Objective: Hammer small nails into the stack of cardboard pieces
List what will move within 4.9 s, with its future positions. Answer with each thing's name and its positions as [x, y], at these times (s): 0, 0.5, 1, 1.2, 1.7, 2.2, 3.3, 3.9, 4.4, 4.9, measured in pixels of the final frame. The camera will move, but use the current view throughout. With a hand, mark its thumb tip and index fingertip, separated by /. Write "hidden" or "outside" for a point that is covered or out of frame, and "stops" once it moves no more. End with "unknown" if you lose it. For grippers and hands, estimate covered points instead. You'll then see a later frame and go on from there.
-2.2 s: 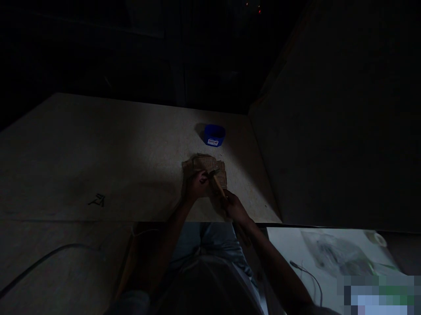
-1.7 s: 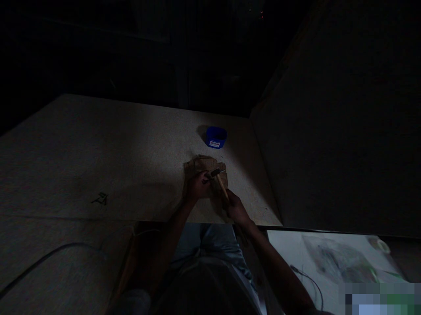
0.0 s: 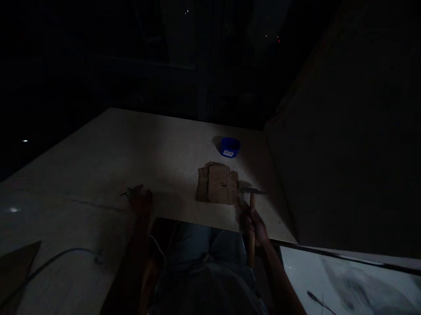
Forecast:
small dark nail: hidden hidden hidden [139, 196] [178, 187] [206, 180] [221, 183] stops
left hand: [149, 190]/[145, 186] [131, 195]/[129, 195] [125, 199]/[127, 196] [135, 194]/[136, 194] [176, 189]/[173, 189] [207, 186]/[207, 181] [221, 183]/[220, 182] stops

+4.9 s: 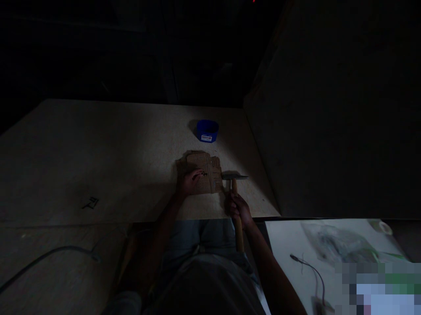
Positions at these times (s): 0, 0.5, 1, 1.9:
wooden-handled hammer: [236, 203] [236, 203] [225, 194] [218, 189]
right hand: [232, 195]/[232, 197] [231, 195]/[231, 197] [220, 191]/[217, 193] [213, 187]/[211, 190]

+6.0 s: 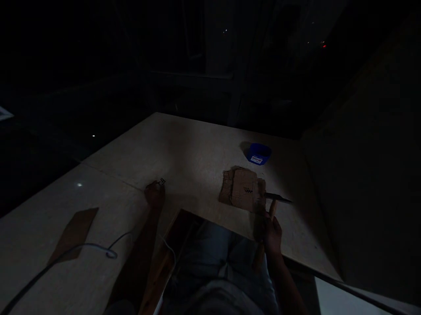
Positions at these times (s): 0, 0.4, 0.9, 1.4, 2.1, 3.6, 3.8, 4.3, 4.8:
wooden-handled hammer: [268, 223] [269, 223] [277, 224] [275, 223] [274, 225] [271, 224] [269, 219] [262, 213] [262, 210]
small dark nail: hidden hidden [154, 185] [153, 186] [239, 181] [245, 188] stops
left hand: [163, 186]/[160, 182] [160, 185]/[159, 184] [155, 185]/[154, 185] [151, 184]/[151, 185] [239, 180]/[238, 178] [244, 190]/[247, 187] stops
right hand: [266, 214]/[265, 220] [266, 215]/[264, 219] [271, 217]/[270, 218] [271, 216]/[269, 220] [273, 215]/[270, 217] [270, 213]/[266, 215] [268, 212]/[261, 211] [256, 206]/[252, 209] [255, 204]/[252, 208]

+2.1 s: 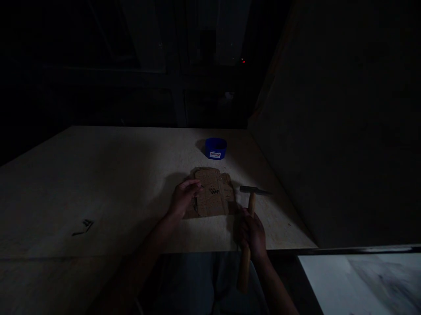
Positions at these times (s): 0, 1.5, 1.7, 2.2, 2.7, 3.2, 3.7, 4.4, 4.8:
wooden-handled hammer: [249, 222] [246, 223] [243, 219] [234, 215] [232, 211] [238, 208] [233, 206] [235, 208] [237, 209]
small dark nail: [201, 185] [211, 191] [212, 191] [212, 191] [210, 190] [212, 189] [215, 192] [215, 191] [210, 192]
left hand: [200, 184]/[199, 182] [210, 194]/[212, 188] [211, 194]/[212, 188] [211, 195]/[211, 187] [209, 195]/[210, 188] [210, 194]/[212, 187] [218, 194]/[219, 192] [218, 194]/[217, 192] [187, 194]/[186, 188]
right hand: [245, 212]/[243, 214] [242, 210]/[239, 213] [239, 212]/[232, 212] [225, 209]/[222, 214] [224, 207]/[222, 212] [231, 203]/[228, 207] [231, 194]/[228, 198] stops

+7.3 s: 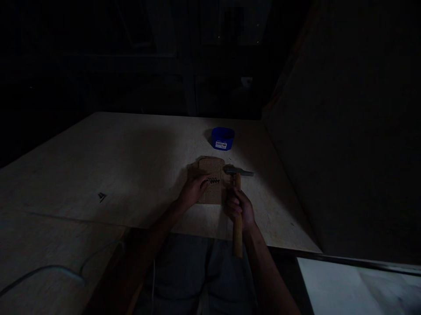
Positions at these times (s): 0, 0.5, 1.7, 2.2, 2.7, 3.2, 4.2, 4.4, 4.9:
wooden-handled hammer: [237, 202] [236, 202] [236, 203] [235, 202] [233, 202] [232, 202] [230, 201] [232, 199] [228, 200]
left hand: [208, 182]/[213, 176] [209, 182]/[214, 173] [209, 184]/[213, 173] [208, 184]/[213, 173] [209, 184]/[213, 174] [208, 185]/[212, 175] [209, 183]/[209, 180] [209, 183]/[209, 183] [209, 184]/[209, 184]

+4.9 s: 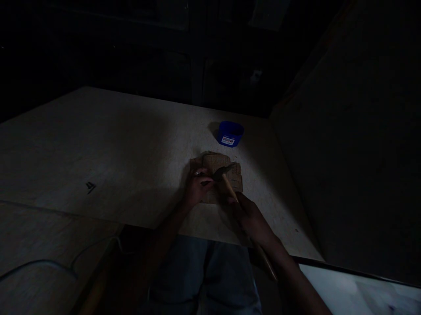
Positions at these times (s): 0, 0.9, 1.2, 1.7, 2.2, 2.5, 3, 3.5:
wooden-handled hammer: [237, 203] [242, 199] [240, 198] [240, 199] [242, 200] [237, 202] [242, 200] [255, 198]
right hand: [229, 198]/[225, 202] [234, 195]/[229, 198] [233, 188]/[229, 192] [237, 187]/[231, 188] [232, 195]/[227, 197] [228, 197]/[222, 198] [233, 194]/[229, 200] [251, 183]/[244, 184]

